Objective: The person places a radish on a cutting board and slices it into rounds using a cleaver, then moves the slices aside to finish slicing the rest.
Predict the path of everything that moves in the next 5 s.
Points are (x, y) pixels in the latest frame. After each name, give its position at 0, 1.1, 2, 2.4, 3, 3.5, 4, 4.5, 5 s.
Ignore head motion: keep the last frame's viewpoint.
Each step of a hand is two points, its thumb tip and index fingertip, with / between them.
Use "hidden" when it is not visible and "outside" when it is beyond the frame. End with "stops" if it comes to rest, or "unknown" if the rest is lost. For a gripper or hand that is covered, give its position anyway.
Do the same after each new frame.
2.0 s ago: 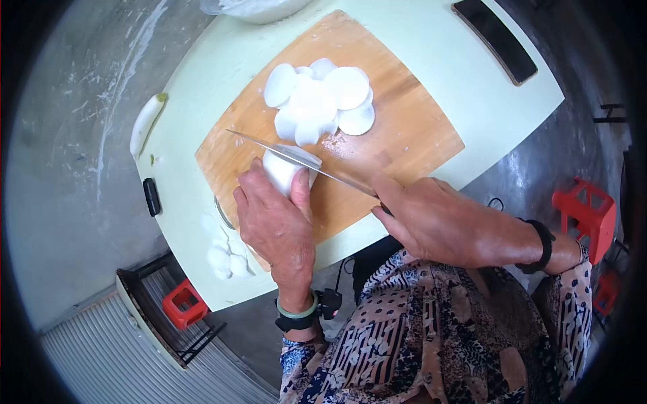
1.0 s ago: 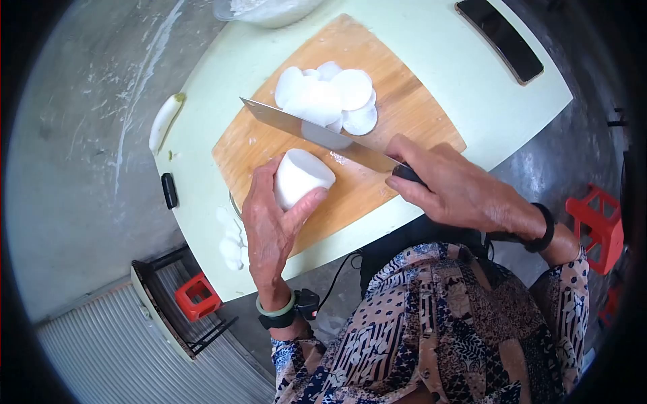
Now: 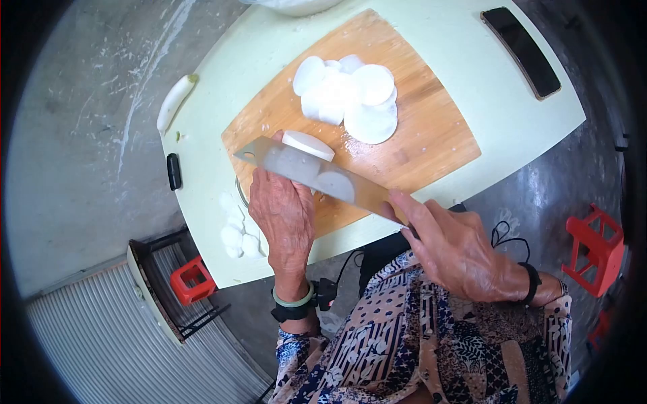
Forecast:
steel cleaver with black handle: (321, 177) (326, 177) (287, 147) (267, 131) (281, 130) (315, 135) (318, 176) (268, 138) (310, 170)
left hand: (304, 163)/(278, 138) (296, 169)/(275, 153) (300, 162)/(273, 152) (299, 161)/(278, 156) (308, 156)/(279, 153) (306, 157)/(275, 155) (297, 172)/(277, 168) stops
right hand: (416, 235)/(400, 191) (417, 235)/(412, 211) (368, 197)/(369, 181) (339, 176)/(347, 167) (348, 165)/(330, 141) (389, 197)/(396, 181) (412, 237)/(409, 213) (355, 191)/(354, 178) (411, 230)/(409, 210)

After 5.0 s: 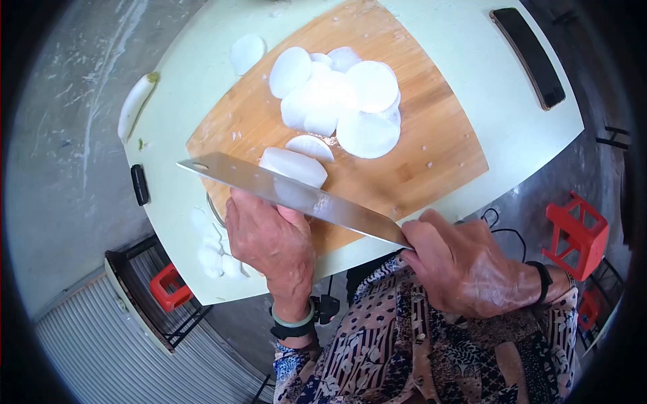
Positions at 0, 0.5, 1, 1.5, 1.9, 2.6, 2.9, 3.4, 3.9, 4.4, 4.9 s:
steel cleaver with black handle: (298, 197) (300, 180) (316, 189) (319, 170) (319, 198) (327, 186) (337, 177) (334, 207) (323, 212) (248, 178) (267, 182)
peeled white radish chunk: (291, 175) (292, 175) (293, 176) (293, 178) (288, 172) (288, 178) (291, 201) (282, 187) (282, 183) stops
left hand: (287, 186)/(257, 184) (292, 186)/(261, 178) (283, 180)/(253, 173) (278, 180)/(254, 175) (284, 173)/(262, 195) (291, 179)/(248, 169) (324, 224)/(269, 178) (300, 194)/(247, 171) (281, 196)/(248, 183) (275, 190)/(248, 179) (278, 186)/(247, 181)
right hand: (417, 261)/(419, 243) (395, 240)/(399, 221) (430, 256)/(425, 235) (420, 227)/(416, 212) (428, 263)/(429, 234) (436, 249)/(425, 226) (428, 246)/(438, 233) (427, 269)/(438, 253) (430, 274)/(421, 250) (362, 236)/(358, 219) (370, 242)/(368, 228)

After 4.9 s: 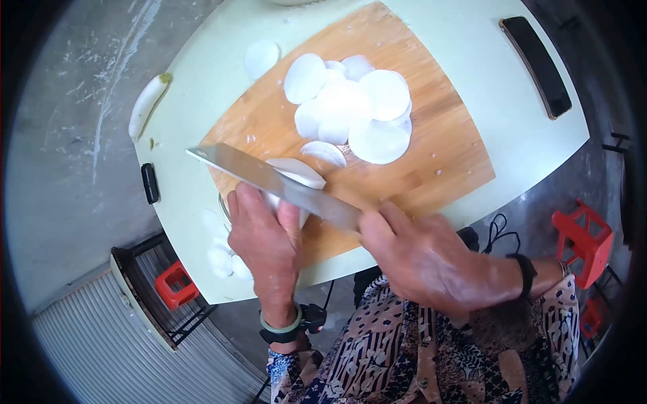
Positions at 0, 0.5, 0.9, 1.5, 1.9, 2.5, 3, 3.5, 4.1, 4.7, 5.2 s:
steel cleaver with black handle: (281, 186) (288, 177) (273, 171) (332, 202) (327, 213) (258, 179) (279, 157) (333, 201) (348, 201) (344, 217) (292, 167)
peeled white radish chunk: (292, 186) (290, 188) (288, 189) (298, 189) (292, 189) (293, 189) (294, 192) (291, 190) (306, 205) (301, 195) (307, 196)
left hand: (292, 190)/(261, 184) (288, 188)/(256, 178) (287, 182)/(257, 179) (297, 196)/(263, 176) (292, 193)/(257, 186) (281, 193)/(261, 189) (292, 191)/(259, 188) (282, 189)/(258, 185) (314, 215)/(277, 180) (301, 201)/(265, 185) (313, 197)/(272, 189)
right hand: (380, 246)/(378, 233) (379, 239)/(374, 216) (350, 212)/(340, 197) (414, 272)/(426, 258) (416, 281)/(421, 270) (371, 244)/(362, 229) (359, 214)/(356, 198) (416, 276)/(424, 257) (419, 273)/(433, 260) (417, 286)/(429, 277) (366, 221)/(372, 209)

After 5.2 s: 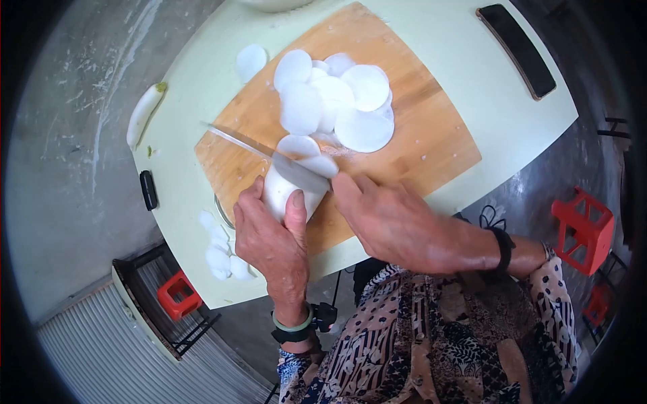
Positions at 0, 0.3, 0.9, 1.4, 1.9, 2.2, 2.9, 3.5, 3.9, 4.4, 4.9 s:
steel cleaver with black handle: (278, 162) (313, 172) (317, 185) (320, 219) (261, 198) (296, 211) (276, 187) (315, 170) (311, 215) (286, 220) (284, 212)
peeled white radish chunk: (294, 189) (290, 188) (289, 198) (287, 199) (291, 196) (290, 199) (287, 198) (284, 202) (281, 201) stops
left hand: (299, 189)/(261, 184) (289, 190)/(256, 182) (286, 202)/(258, 192) (285, 201)/(258, 197) (284, 207)/(259, 201) (280, 206)/(257, 201) (285, 199)/(255, 197) (273, 201)/(254, 193) (274, 201)/(250, 199) (275, 212)/(251, 206) (277, 203)/(252, 206)
right hand: (352, 211)/(358, 199) (390, 227)/(392, 216) (402, 252)/(408, 234) (404, 279)/(408, 262) (360, 250)/(357, 238) (388, 270)/(386, 256) (365, 241)/(364, 224) (392, 226)/(397, 208) (402, 272)/(408, 259) (393, 265)/(387, 255) (382, 259)/(380, 249)

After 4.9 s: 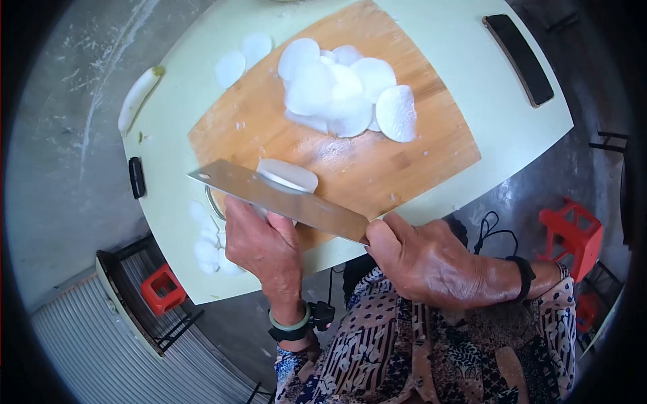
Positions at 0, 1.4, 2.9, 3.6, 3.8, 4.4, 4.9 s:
steel cleaver with black handle: (285, 201) (319, 182) (277, 182) (308, 138) (309, 178) (307, 207) (247, 172)
left hand: (277, 191)/(250, 194) (303, 199)/(249, 180) (291, 192)/(251, 187) (276, 182)/(247, 177) (282, 187)/(249, 178) (276, 194)/(248, 186) (271, 191)/(241, 184)
right hand: (386, 253)/(385, 242) (391, 238)/(399, 223) (366, 244)/(365, 227) (386, 192)/(387, 181) (393, 247)/(405, 231) (405, 269)/(404, 254) (349, 230)/(346, 211)

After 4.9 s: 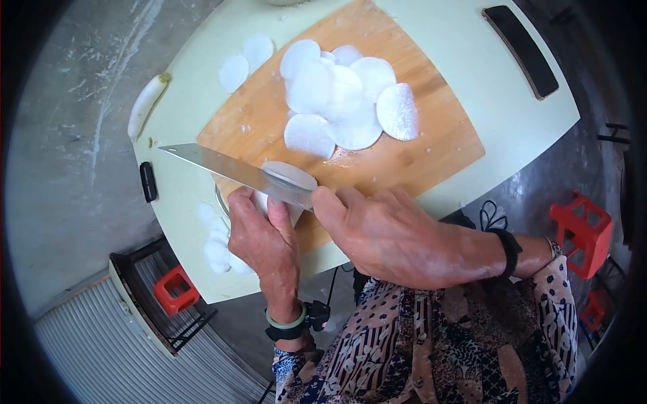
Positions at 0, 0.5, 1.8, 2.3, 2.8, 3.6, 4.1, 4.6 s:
steel cleaver with black handle: (248, 176) (269, 179) (301, 203) (298, 202) (303, 196) (267, 180) (290, 174) (278, 155)
left hand: (273, 193)/(245, 187) (277, 190)/(251, 190) (274, 192)/(239, 177) (277, 196)/(243, 187) (291, 192)/(248, 188) (291, 192)/(247, 187) (278, 184)/(242, 181) (303, 193)/(251, 179)
right hand: (348, 230)/(343, 212) (357, 225)/(359, 210) (398, 263)/(400, 254) (403, 259)/(392, 238) (404, 259)/(406, 248) (361, 237)/(354, 219) (373, 233)/(354, 202) (336, 177)/(347, 170)

